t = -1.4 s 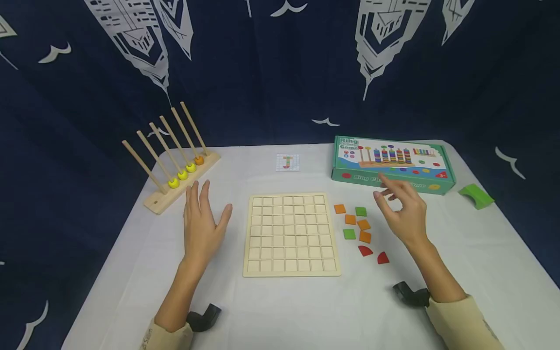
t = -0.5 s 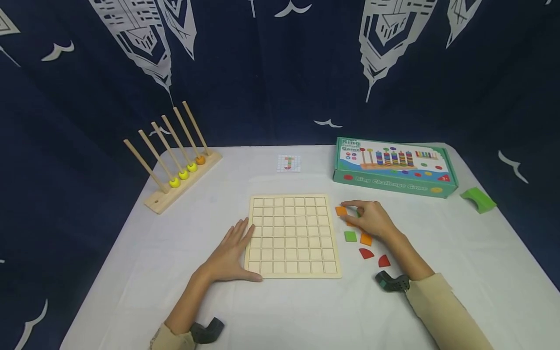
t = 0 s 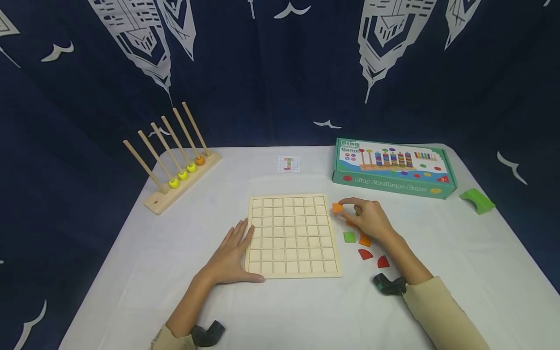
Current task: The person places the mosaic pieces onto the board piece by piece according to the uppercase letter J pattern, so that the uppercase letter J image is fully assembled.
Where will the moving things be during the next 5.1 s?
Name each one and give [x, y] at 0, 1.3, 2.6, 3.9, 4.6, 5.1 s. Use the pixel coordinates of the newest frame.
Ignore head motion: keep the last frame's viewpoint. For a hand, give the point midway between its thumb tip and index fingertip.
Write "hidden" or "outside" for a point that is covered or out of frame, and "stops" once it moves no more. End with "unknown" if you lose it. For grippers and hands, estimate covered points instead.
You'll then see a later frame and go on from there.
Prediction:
orange square tile: [337, 208] [279, 210] stops
green square tile: [361, 213] [361, 213] hidden [362, 214] [345, 200] [300, 204]
right hand: [344, 209] [285, 210] unknown

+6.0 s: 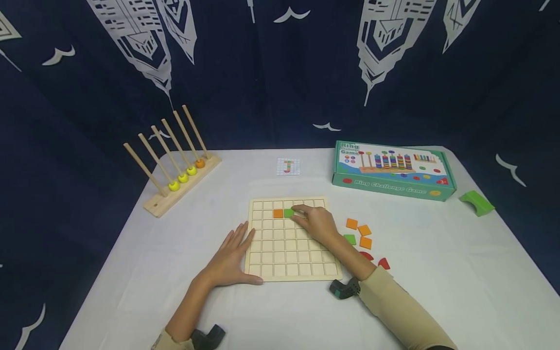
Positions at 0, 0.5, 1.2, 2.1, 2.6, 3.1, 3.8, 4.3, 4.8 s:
orange square tile: [352, 224] [352, 224] [352, 224] [352, 222] [328, 216] [303, 213] stops
right hand: [297, 213] [298, 213] [350, 216] [359, 223] [335, 216] [310, 213] [306, 213] [324, 214] [368, 218]

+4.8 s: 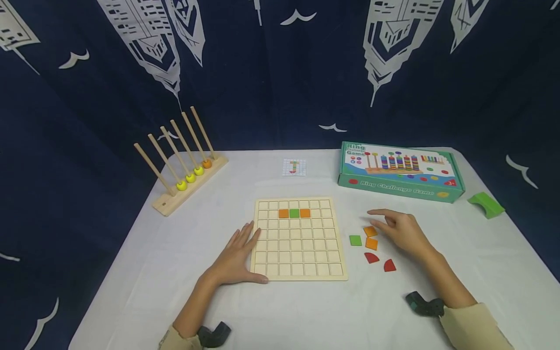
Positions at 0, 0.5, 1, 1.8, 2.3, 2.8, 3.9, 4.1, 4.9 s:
orange square tile: [370, 231] [371, 231] [370, 228] [316, 223] [295, 223] stops
green square tile: [355, 240] [355, 240] [355, 240] [355, 240] [355, 240] [355, 240] [355, 240] [355, 240] [331, 230]
right hand: [374, 219] [379, 232] [379, 228] [327, 224] [305, 223] [308, 222] [363, 242] [363, 242] [339, 231]

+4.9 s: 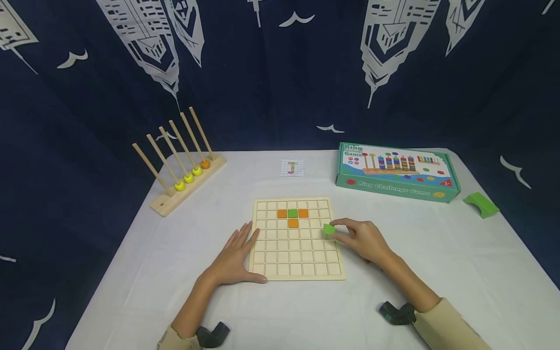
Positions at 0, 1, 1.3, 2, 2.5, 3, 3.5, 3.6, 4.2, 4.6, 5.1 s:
green square tile: [329, 229] [292, 234] stops
orange square tile: [369, 243] [369, 243] [369, 243] [369, 243] [369, 243] [369, 243] [346, 233] [336, 234] [299, 243] [294, 245] [294, 244]
right hand: [337, 231] [300, 234] [300, 234] [326, 230] [374, 239] [376, 246] [353, 235] [344, 235] [306, 244] [301, 245] [316, 243]

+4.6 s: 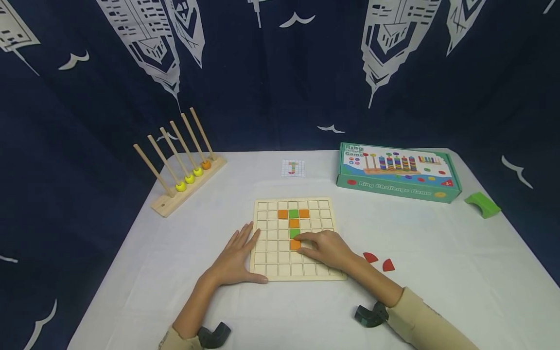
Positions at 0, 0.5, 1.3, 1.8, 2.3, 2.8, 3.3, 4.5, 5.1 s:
red quarter-circle tile: [370, 258] [370, 257] [371, 257] [365, 240] [362, 237] [368, 239] [355, 240] [296, 255] [295, 256]
right hand: [302, 245] [316, 243] [373, 257] [369, 243] [361, 240] [375, 242] [361, 242] [301, 256] [329, 250]

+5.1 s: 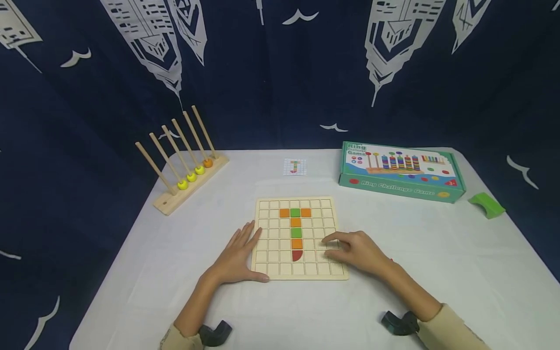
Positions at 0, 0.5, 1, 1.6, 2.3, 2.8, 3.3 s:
red quarter-circle tile: [390, 266] [390, 266] [388, 261] [381, 243] [373, 242] [316, 249] hidden
right hand: [331, 249] [387, 260] [396, 261] [389, 244] [379, 244] [323, 252] unknown

